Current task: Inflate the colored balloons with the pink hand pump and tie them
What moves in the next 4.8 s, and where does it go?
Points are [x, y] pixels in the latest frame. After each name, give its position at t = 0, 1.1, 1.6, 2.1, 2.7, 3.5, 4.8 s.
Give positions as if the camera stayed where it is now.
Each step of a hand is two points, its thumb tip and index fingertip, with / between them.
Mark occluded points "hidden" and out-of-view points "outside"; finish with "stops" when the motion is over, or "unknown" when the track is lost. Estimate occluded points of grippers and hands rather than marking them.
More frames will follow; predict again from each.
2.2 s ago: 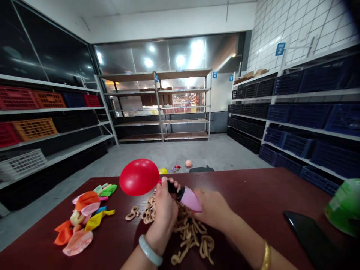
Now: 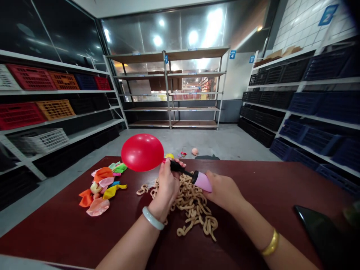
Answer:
red balloon: [143, 152] [137, 154] [140, 143] [119, 152] [143, 156] [140, 154] [148, 155]
left hand: [171, 158]/[171, 161] [170, 157]/[169, 160] [170, 156]/[170, 159] [155, 155]/[152, 157] [178, 162]/[179, 166] [172, 158]/[171, 161] [181, 162]/[180, 165]

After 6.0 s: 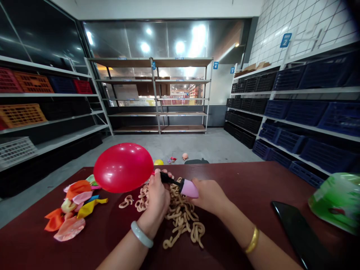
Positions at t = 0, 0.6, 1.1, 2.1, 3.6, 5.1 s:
red balloon: [124, 167] [109, 157] [99, 162] [89, 168] [81, 168] [114, 163]
pink hand pump: [190, 189] [188, 188] [191, 190] [191, 188] [191, 190] [204, 182]
left hand: [161, 169]/[159, 172] [150, 164]/[149, 167] [145, 163]/[145, 167] [135, 160]/[135, 164] [132, 162]/[134, 165] [152, 168]/[152, 170]
right hand: [189, 197]/[193, 188] [187, 198]/[190, 186] [191, 199]/[195, 188] [191, 197]/[195, 188] [191, 200]/[194, 190] [202, 188]/[198, 175]

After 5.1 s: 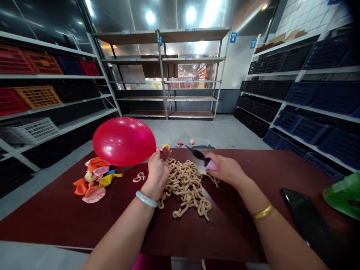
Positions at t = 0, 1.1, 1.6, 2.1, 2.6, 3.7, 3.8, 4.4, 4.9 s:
red balloon: [124, 141] [155, 116] [128, 127] [125, 130] [127, 128] [155, 125] [156, 126] [158, 125] [165, 118]
pink hand pump: [212, 164] [227, 179] stops
tan string piece: hidden hidden hidden hidden [169, 145] [159, 152] [158, 153] [156, 150] [159, 150]
left hand: [160, 148]/[160, 150] [149, 141]/[151, 145] [144, 142]/[146, 146] [141, 142]/[145, 146] [141, 143]/[145, 146] [162, 148]/[161, 152] [163, 150]/[159, 153] [161, 147]/[158, 148] [164, 149]/[158, 150]
right hand: [209, 170]/[206, 157] [175, 160]/[172, 160] [166, 149]/[167, 151] [168, 167]/[167, 165] [168, 134]/[170, 138] [154, 143]/[158, 148] [142, 146]/[143, 151] [160, 151]/[161, 158] [158, 146]/[160, 152]

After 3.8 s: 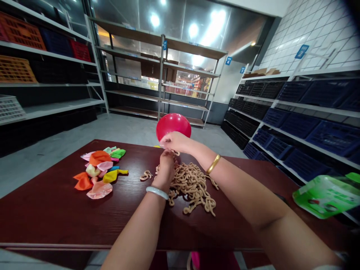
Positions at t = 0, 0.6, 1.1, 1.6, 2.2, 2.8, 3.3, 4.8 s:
red balloon: [173, 127] [176, 127] [182, 121] [184, 127] [198, 129] [198, 129] [200, 124] [198, 126]
tan string piece: [175, 152] [171, 149] [173, 150] [176, 150] [187, 157] [190, 161] [189, 158] [190, 158]
left hand: [177, 150]/[173, 153] [177, 148]/[175, 148] [178, 149]/[174, 150] [178, 145]/[178, 151] [188, 152]/[190, 157] [189, 160]/[191, 156] [190, 155]/[191, 155] [192, 156]/[193, 155]
right hand: [162, 144]/[161, 149] [175, 151]/[175, 157] [172, 146]/[173, 152] [178, 151]/[178, 153] [192, 157]/[189, 157] [192, 157]/[191, 157] [194, 154]/[192, 156] [193, 154]/[194, 154]

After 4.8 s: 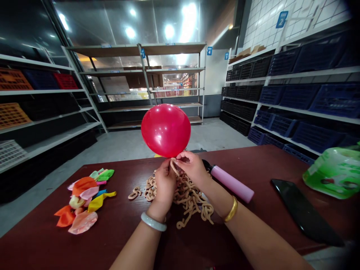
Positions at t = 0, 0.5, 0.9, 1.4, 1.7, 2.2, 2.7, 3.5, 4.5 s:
red balloon: [166, 130] [163, 128] [164, 129] [166, 128] [159, 129] [155, 132] [166, 139] [164, 155] [164, 155]
yellow balloon: [98, 202] [98, 202] [98, 202] [98, 202] [98, 202] [98, 202] [98, 202] [98, 202] [145, 155]
tan string piece: [174, 166] [174, 164] [174, 165] [178, 164] [183, 163] [181, 163] [180, 159] hidden hidden
left hand: [175, 163]/[177, 161] [173, 161]/[176, 160] [174, 162]/[178, 161] [176, 161]/[180, 160] [183, 162]/[184, 167] [182, 160]/[182, 167] [179, 161]/[181, 165] [157, 161]/[160, 157] [157, 156]/[169, 159]
right hand: [176, 161]/[176, 160] [177, 160]/[178, 161] [174, 162]/[178, 161] [180, 156]/[183, 156] [185, 154]/[189, 153] [183, 153]/[186, 155] [180, 155]/[181, 156] [150, 148]/[152, 147] [153, 152]/[154, 152]

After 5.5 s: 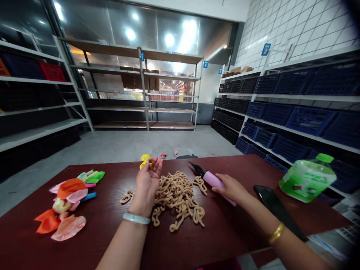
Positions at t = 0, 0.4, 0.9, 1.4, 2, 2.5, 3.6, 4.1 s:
pink hand pump: [215, 182] [193, 169] [186, 174] [189, 174] [190, 174] [187, 176] [192, 178] [193, 179]
yellow balloon: [145, 160] [145, 160] [144, 165] [155, 165] [156, 162] [154, 162] [150, 155] [150, 156]
left hand: [150, 162]/[151, 160] [143, 162]/[145, 158] [149, 161]/[152, 160] [165, 161]/[165, 163] [165, 161]/[166, 160] [165, 160]/[168, 162] [166, 160]/[170, 157] [161, 159]/[167, 155]
right hand: [216, 188]/[215, 176] [193, 176]/[193, 163] [183, 182]/[184, 170] [187, 183]/[187, 170] [186, 183]/[187, 172] [181, 191]/[184, 174] [186, 189]/[188, 180] [187, 189]/[185, 179]

